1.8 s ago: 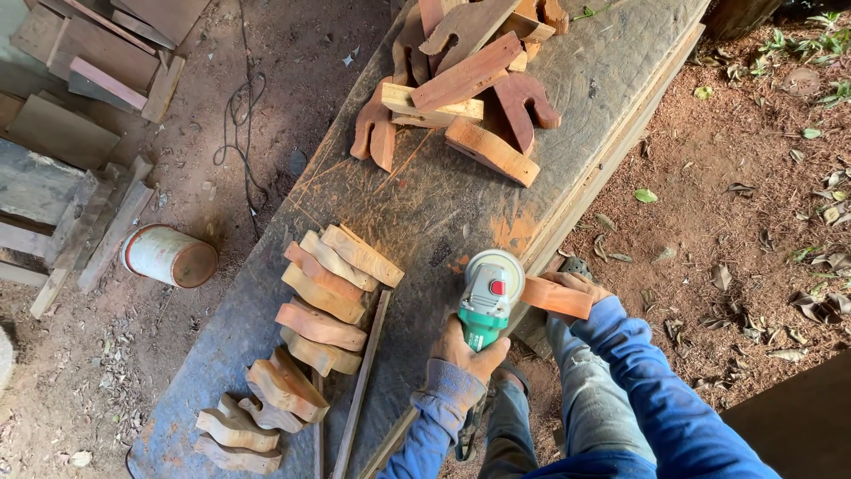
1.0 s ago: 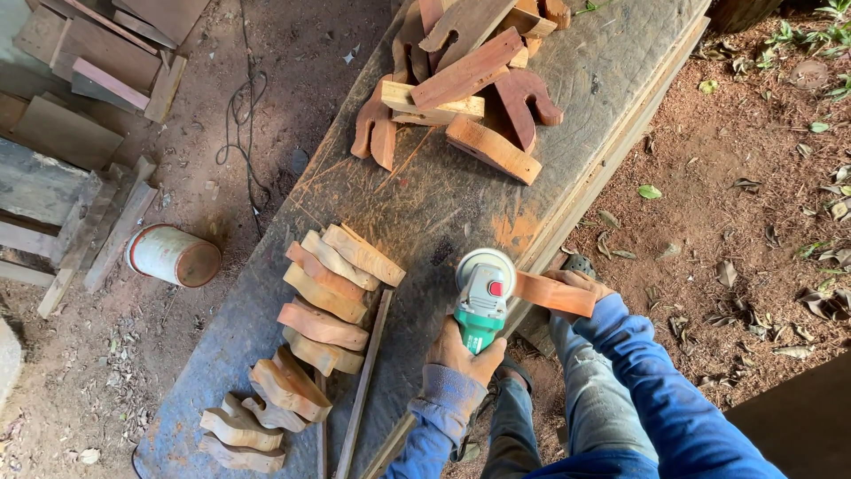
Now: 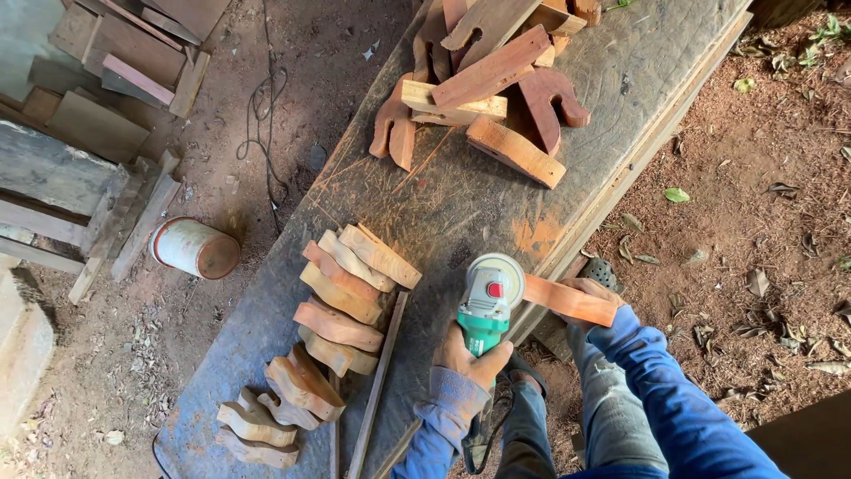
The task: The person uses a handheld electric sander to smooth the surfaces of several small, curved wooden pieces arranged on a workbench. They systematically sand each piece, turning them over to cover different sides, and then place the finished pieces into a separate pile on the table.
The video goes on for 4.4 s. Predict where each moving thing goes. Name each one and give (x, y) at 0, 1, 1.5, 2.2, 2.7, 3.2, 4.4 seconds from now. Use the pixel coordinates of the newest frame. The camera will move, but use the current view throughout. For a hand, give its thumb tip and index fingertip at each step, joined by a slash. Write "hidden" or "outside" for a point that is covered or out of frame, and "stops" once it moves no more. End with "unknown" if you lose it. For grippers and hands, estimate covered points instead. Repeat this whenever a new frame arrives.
green and silver electric sander: (485, 309) (478, 297) (479, 295) (477, 294) (497, 306) (501, 305) (517, 310)
left hand: (506, 347)/(483, 326) (497, 335)/(483, 320) (496, 333)/(489, 311) (491, 330)/(487, 311) (509, 345)/(488, 326) (516, 345)/(496, 325) (531, 351)/(504, 336)
right hand: (566, 313)/(560, 286) (558, 313)/(561, 292) (558, 312)/(555, 292) (557, 315)/(558, 290) (562, 314)/(565, 294) (574, 319)/(577, 302) (578, 321)/(579, 306)

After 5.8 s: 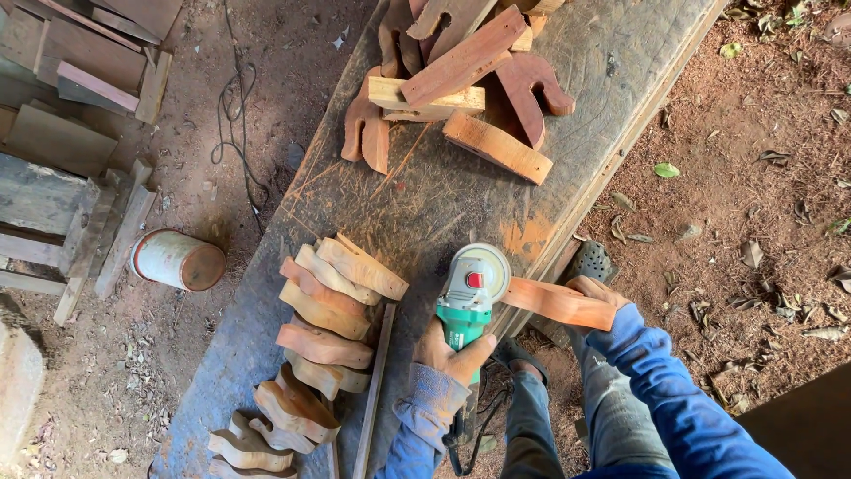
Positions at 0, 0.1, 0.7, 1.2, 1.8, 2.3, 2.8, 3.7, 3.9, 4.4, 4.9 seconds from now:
green and silver electric sander: (468, 301) (467, 303) (460, 308) (513, 334) (486, 315) (471, 307) (466, 305) (437, 336) (413, 393) outside outside
curved reddish-orange notched wooden piece: (558, 302) (558, 303) (555, 299) (548, 295) (556, 300) (556, 298) (559, 296) (550, 286) (530, 299) (459, 363) (289, 448)
left hand: (488, 342)/(469, 320) (487, 344)/(471, 321) (484, 349)/(459, 325) (526, 379)/(495, 353) (504, 360)/(478, 341) (491, 349)/(464, 332) (484, 347)/(471, 324) (460, 376)/(447, 355) (437, 436)/(424, 406) outside outside
right hand: (565, 312)/(568, 296) (565, 316)/(568, 295) (564, 314)/(565, 296) (563, 313)/(565, 292) (572, 318)/(570, 295) (579, 314)/(573, 291) (569, 308)/(570, 293) (569, 323)/(566, 293) (565, 317)/(561, 327) (510, 370)/(508, 350) (368, 427)/(354, 395)

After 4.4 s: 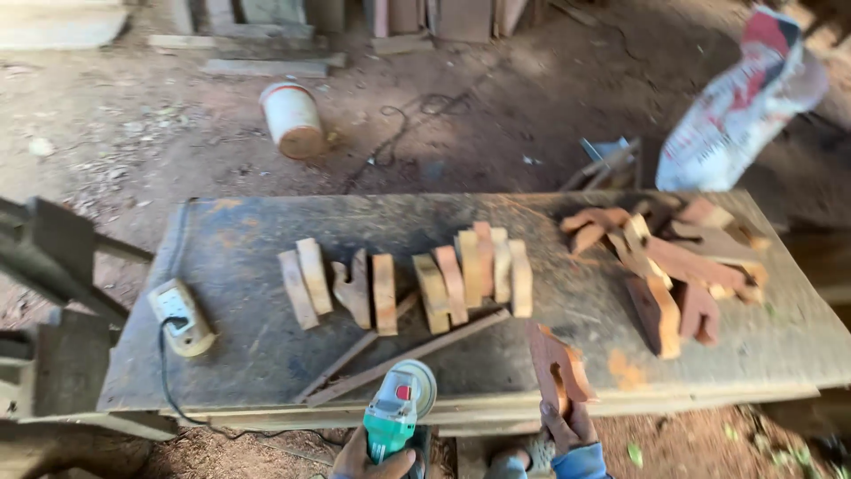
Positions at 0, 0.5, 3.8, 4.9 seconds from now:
green and silver electric sander: (395, 411) (360, 412) (572, 392) (653, 336)
curved reddish-orange notched wooden piece: (558, 369) (443, 300) stops
curved tan-brown notched wooden piece: (654, 315) (654, 315) (693, 348) (745, 372)
left hand: (404, 456)/(403, 420) (379, 449)/(371, 421) (570, 444)/(568, 396) (652, 376)/(631, 352)
right hand: (547, 409)/(552, 394) (438, 344)/(451, 314) (645, 389)/(688, 353) (628, 379)/(663, 355)

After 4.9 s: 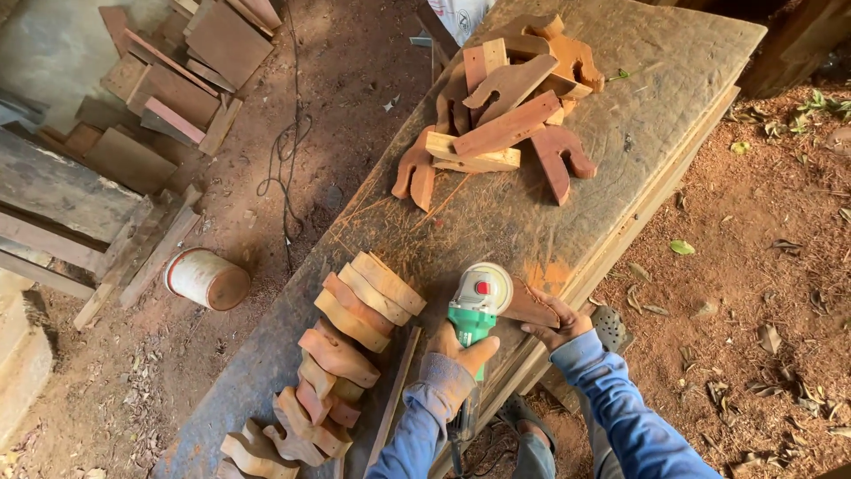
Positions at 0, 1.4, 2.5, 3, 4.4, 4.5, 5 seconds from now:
green and silver electric sander: (476, 307) (491, 312) (503, 321) (519, 328) (466, 310) (470, 313) (488, 320)
curved tan-brown notched wooden piece: (521, 302) (520, 303) (507, 300) (504, 298) (511, 302) stops
left hand: (492, 344)/(475, 332) (507, 349)/(488, 335) (518, 360)/(495, 341) (532, 370)/(512, 348) (485, 345)/(469, 332) (489, 348)/(471, 334) (506, 357)/(484, 341)

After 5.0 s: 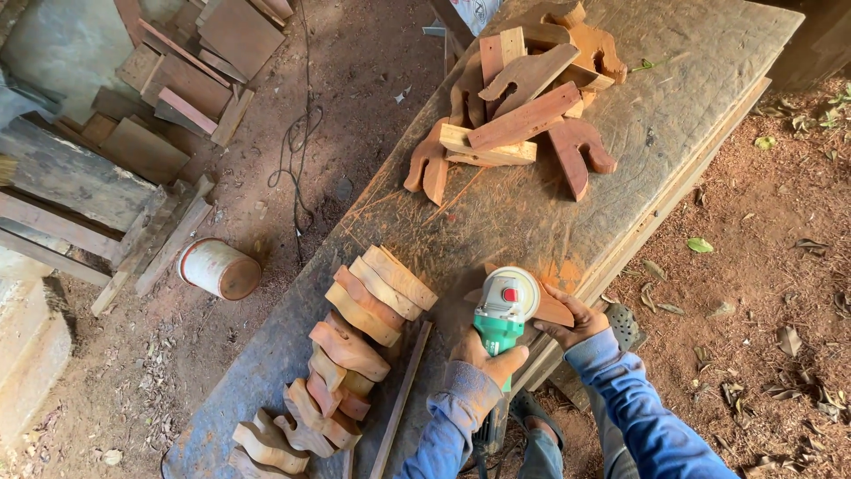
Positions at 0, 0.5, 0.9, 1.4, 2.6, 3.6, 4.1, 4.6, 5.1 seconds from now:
green and silver electric sander: (503, 314) (523, 319) (536, 327) (522, 315) (477, 300) (524, 314) (482, 300) (488, 305) (525, 316)
left hand: (521, 353)/(498, 336) (540, 360)/(521, 334) (550, 369)/(528, 346) (538, 355)/(515, 336) (498, 336)/(484, 324) (541, 355)/(516, 335) (503, 335)/(486, 326) (509, 342)/(491, 330) (544, 356)/(526, 343)

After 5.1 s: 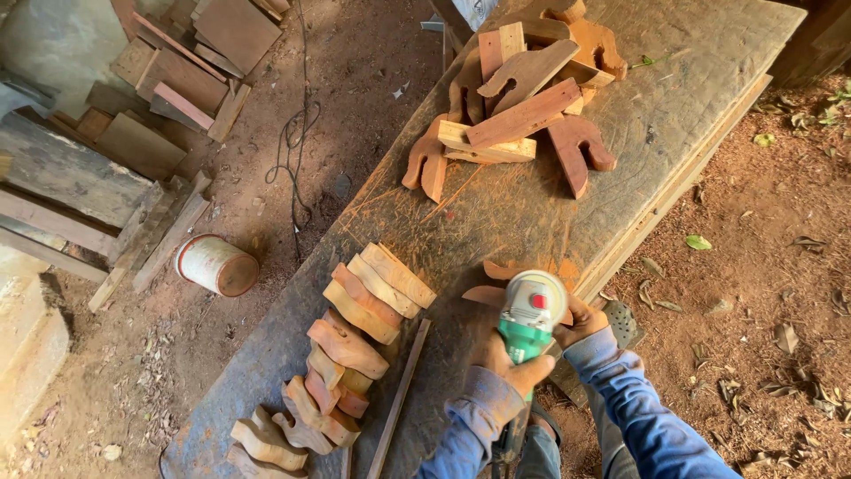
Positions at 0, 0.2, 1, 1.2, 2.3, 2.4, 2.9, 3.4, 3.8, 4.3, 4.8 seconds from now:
green and silver electric sander: (529, 318) (538, 333) (452, 379) (469, 328) (524, 321) (531, 321) (534, 325) (489, 306) (475, 301) (485, 307) (517, 321)
left hand: (548, 360)/(529, 345) (557, 377)/(543, 357) (474, 422)/(467, 390) (493, 362)/(482, 346) (540, 363)/(515, 339) (545, 364)/(525, 343) (549, 367)/(528, 347) (509, 344)/(488, 333) (504, 335)/(476, 326) (504, 346)/(488, 333) (533, 361)/(507, 335)
right hand: (548, 334)/(547, 294) (554, 338)/(562, 300) (547, 327)/(564, 276) (547, 324)/(552, 285) (546, 325)/(547, 295) (548, 326)/(548, 293) (550, 331)/(553, 294) (546, 332)/(549, 293) (540, 324)/(553, 286) (545, 330)/(549, 291) (542, 329)/(548, 293)

